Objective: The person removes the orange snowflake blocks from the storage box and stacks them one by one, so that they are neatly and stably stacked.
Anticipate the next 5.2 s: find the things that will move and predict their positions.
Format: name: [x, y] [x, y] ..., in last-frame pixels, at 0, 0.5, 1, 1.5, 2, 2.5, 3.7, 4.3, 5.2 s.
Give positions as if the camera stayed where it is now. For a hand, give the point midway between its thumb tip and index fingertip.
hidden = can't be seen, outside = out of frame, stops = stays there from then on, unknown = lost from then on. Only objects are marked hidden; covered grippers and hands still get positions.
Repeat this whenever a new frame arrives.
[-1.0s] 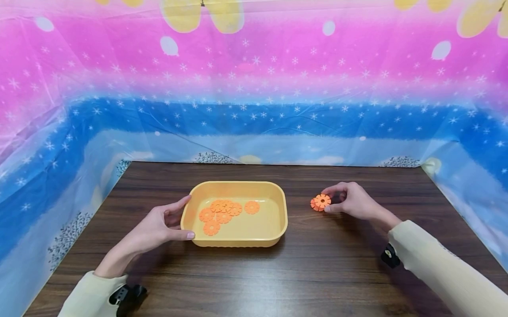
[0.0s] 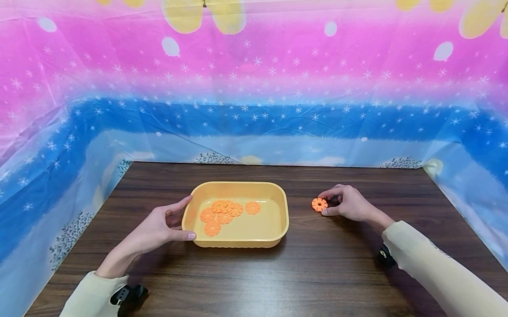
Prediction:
right hand: [312, 203] [313, 203] [313, 203] [314, 202] [300, 194] [270, 194] [233, 210] [232, 211] [231, 215]

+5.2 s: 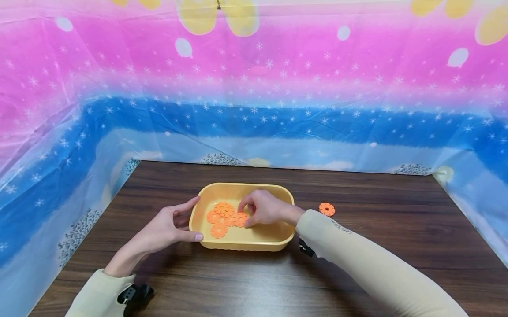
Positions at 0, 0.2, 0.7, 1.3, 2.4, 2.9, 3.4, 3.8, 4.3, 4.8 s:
orange snowflake block: [242, 219] [244, 221] [244, 220] [243, 222] [242, 221] [241, 215] [252, 207] [268, 202] [295, 200] [318, 203]
right hand: [238, 217] [240, 218] [241, 218] [241, 219] [241, 218] [240, 213] [248, 206] [265, 201] [292, 200] [312, 202]

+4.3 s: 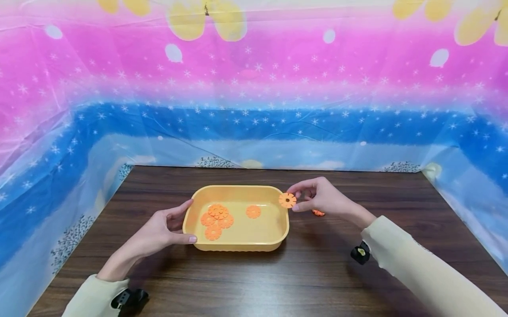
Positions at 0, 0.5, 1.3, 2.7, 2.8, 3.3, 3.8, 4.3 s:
orange snowflake block: [287, 200] [309, 202] [322, 207] stops
right hand: [284, 200] [305, 201] [318, 204] [315, 205] [315, 205] [315, 206] [315, 203] [298, 199]

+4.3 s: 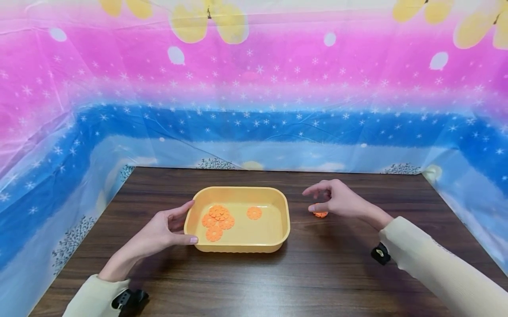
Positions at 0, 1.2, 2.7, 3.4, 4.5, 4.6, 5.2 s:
right hand: [299, 200] [238, 209] [225, 224] [229, 222] stops

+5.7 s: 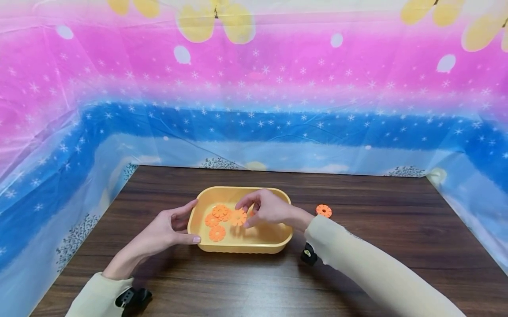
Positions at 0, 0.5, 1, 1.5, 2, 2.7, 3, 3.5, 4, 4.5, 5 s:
orange snowflake block: [238, 217] [245, 213] [260, 208] [283, 205] [305, 204] [330, 207] [330, 209] [326, 210] stops
right hand: [236, 216] [243, 210] [256, 207] [279, 203] [300, 202] [323, 206] [324, 206] [320, 208] stops

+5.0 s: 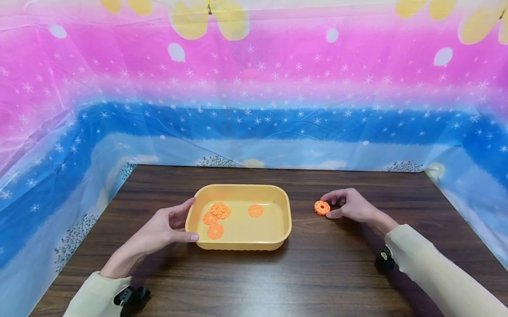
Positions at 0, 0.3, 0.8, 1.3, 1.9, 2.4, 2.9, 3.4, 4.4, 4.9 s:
orange snowflake block: [256, 210] [256, 210] [256, 210] [256, 210] [256, 210] [256, 210] [256, 210] [256, 210] [251, 214] [243, 221]
right hand: [316, 205] [316, 205] [313, 200] [287, 203] [263, 207] [249, 209] [243, 210] [245, 211] [245, 217] [239, 219]

